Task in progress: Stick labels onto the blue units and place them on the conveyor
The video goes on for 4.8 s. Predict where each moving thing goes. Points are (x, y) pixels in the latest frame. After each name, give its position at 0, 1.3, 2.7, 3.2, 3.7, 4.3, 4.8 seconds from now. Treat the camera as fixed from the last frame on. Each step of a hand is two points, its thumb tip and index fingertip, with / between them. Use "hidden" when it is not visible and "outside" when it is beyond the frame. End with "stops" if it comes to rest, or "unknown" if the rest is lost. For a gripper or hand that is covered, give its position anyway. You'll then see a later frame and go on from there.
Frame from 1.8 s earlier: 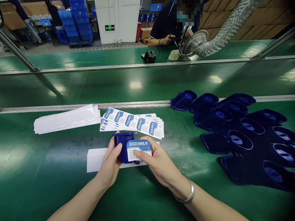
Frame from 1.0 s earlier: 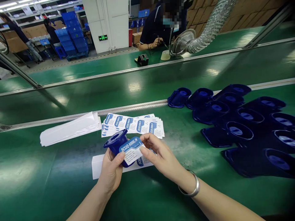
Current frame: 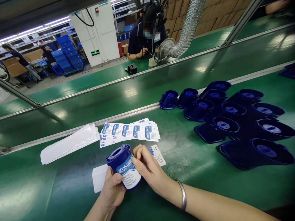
blue plastic housing: (124, 166) (134, 168) (112, 169) (115, 174) (116, 169) (116, 164) (120, 157)
blue and white label: (129, 173) (132, 171) (129, 163) (133, 166) (130, 158) (131, 163) (132, 161)
left hand: (122, 173)/(123, 151) (126, 157)/(142, 162) (126, 176)/(111, 151) (129, 181)/(115, 154) unknown
right hand: (134, 157)/(139, 163) (138, 152)/(128, 146) (137, 152)/(131, 154) (134, 154)/(136, 157) (140, 148)/(143, 157) (135, 150)/(136, 157) (141, 151)/(140, 158)

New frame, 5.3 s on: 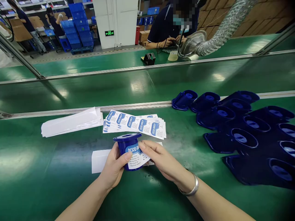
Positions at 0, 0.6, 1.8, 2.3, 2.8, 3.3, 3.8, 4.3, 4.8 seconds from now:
blue plastic housing: (128, 151) (126, 149) (130, 149) (131, 151) (131, 151) (131, 151) (130, 151) (121, 142) (124, 146)
blue and white label: (137, 155) (140, 157) (144, 155) (146, 156) (146, 156) (146, 156) (141, 156) (131, 144) (138, 149)
left hand: (131, 152)/(129, 139) (132, 148)/(124, 136) (139, 155)/(130, 140) (140, 161)/(132, 141) (139, 160)/(132, 142) (139, 161)/(132, 142) (125, 143)/(130, 136) (113, 139)/(122, 135) (131, 152)/(123, 134)
right hand: (139, 143)/(145, 156) (147, 153)/(148, 167) (143, 148)/(144, 153) (144, 146)/(146, 152) (143, 146)/(146, 152) (143, 145)/(145, 152) (144, 168)/(133, 149) (145, 192)/(131, 176) (149, 142)/(153, 151)

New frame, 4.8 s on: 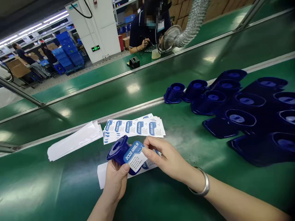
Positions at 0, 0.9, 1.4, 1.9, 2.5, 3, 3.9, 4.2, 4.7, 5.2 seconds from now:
blue plastic housing: (124, 155) (130, 163) (130, 156) (139, 170) (138, 176) (136, 172) (140, 158) (140, 158) (138, 159) (130, 174)
blue and white label: (136, 156) (135, 169) (131, 161) (138, 174) (138, 181) (137, 174) (139, 160) (140, 160) (138, 161) (128, 180)
left hand: (129, 161)/(122, 143) (122, 168)/(123, 152) (121, 155)/(132, 147) (129, 158)/(149, 163) (134, 157)/(147, 160) (145, 168)/(142, 160) (130, 153)/(139, 149) (131, 154)/(139, 149) (151, 173)/(139, 149) (129, 155)/(135, 154)
right hand: (141, 148)/(150, 156) (141, 151)/(152, 164) (146, 137)/(142, 133) (145, 147)/(130, 145) (144, 160)/(131, 151) (137, 158)/(138, 139) (146, 140)/(143, 132) (146, 140)/(143, 133) (145, 141)/(143, 132) (146, 186)/(135, 151)

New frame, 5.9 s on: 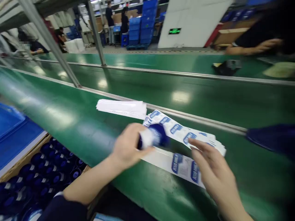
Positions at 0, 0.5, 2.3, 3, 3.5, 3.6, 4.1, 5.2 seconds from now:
blue plastic housing: (153, 137) (88, 120) stops
blue plastic housing: outside outside (153, 138) (159, 146) (159, 149) (160, 147) (163, 148) (164, 149)
blue and white label: (148, 138) hidden (86, 116) stops
blue and white label: (182, 166) (185, 160) (210, 156) (206, 154) (202, 157) (200, 158) (191, 156) (190, 154)
left hand: (152, 146)/(145, 128) (105, 120)/(96, 104) (155, 126)/(162, 132) (163, 137)/(171, 137) (170, 142)/(172, 137) (170, 140)/(170, 133) (172, 143)/(165, 126) (170, 143)/(163, 126)
right hand: (192, 151)/(190, 140) (177, 152)/(180, 152) (211, 156)/(216, 156) (205, 151)/(206, 153) (196, 154)/(198, 155) (195, 155)/(199, 159) (184, 155)/(188, 156) (183, 154)/(184, 154)

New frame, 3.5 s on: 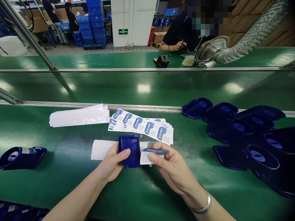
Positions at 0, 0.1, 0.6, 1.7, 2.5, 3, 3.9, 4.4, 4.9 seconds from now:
blue plastic housing: (129, 151) (130, 149) (132, 149) (133, 149) (132, 149) (131, 149) (131, 149) (128, 147) (126, 143)
blue and white label: (153, 157) (151, 158) (147, 157) (146, 155) (147, 154) (147, 155) (148, 154) (146, 150) (143, 150)
left hand: (130, 148)/(133, 138) (130, 146)/(132, 136) (132, 148)/(126, 130) (131, 147)/(125, 130) (138, 156)/(127, 131) (138, 155)/(126, 131) (138, 156)/(126, 131) (138, 153)/(124, 132) (134, 148)/(126, 134)
right hand: (149, 154)/(152, 153) (149, 155)/(153, 156) (142, 158)/(147, 155) (141, 157)/(144, 153) (142, 156)/(144, 152) (142, 156)/(144, 150) (143, 155)/(144, 150) (144, 150)/(142, 147) (153, 146)/(154, 151)

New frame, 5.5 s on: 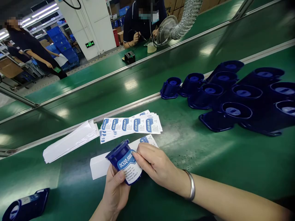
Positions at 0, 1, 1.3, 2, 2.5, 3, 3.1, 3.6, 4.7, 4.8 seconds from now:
blue plastic housing: (124, 161) (132, 159) (134, 165) (135, 160) (134, 161) (132, 172) (133, 171) (131, 167) (133, 158) (134, 156)
blue and white label: (130, 167) (129, 163) (130, 168) (133, 161) (132, 163) (128, 177) (128, 178) (126, 171) (131, 157) (132, 156)
left hand: (122, 167)/(120, 149) (121, 153)/(141, 154) (124, 154)/(145, 161) (129, 158)/(135, 149) (143, 174)/(134, 149) (126, 159)/(131, 156) (127, 162)/(131, 156) (136, 171)/(131, 153) (142, 173)/(124, 146) (140, 172)/(124, 146)
right hand: (135, 153)/(147, 166) (142, 137)/(134, 135) (137, 145)/(126, 140) (139, 145)/(135, 135) (139, 147)/(135, 135) (140, 177)/(126, 154) (140, 175)/(127, 154) (141, 173)/(127, 153) (141, 146)/(133, 137) (142, 144)/(134, 136)

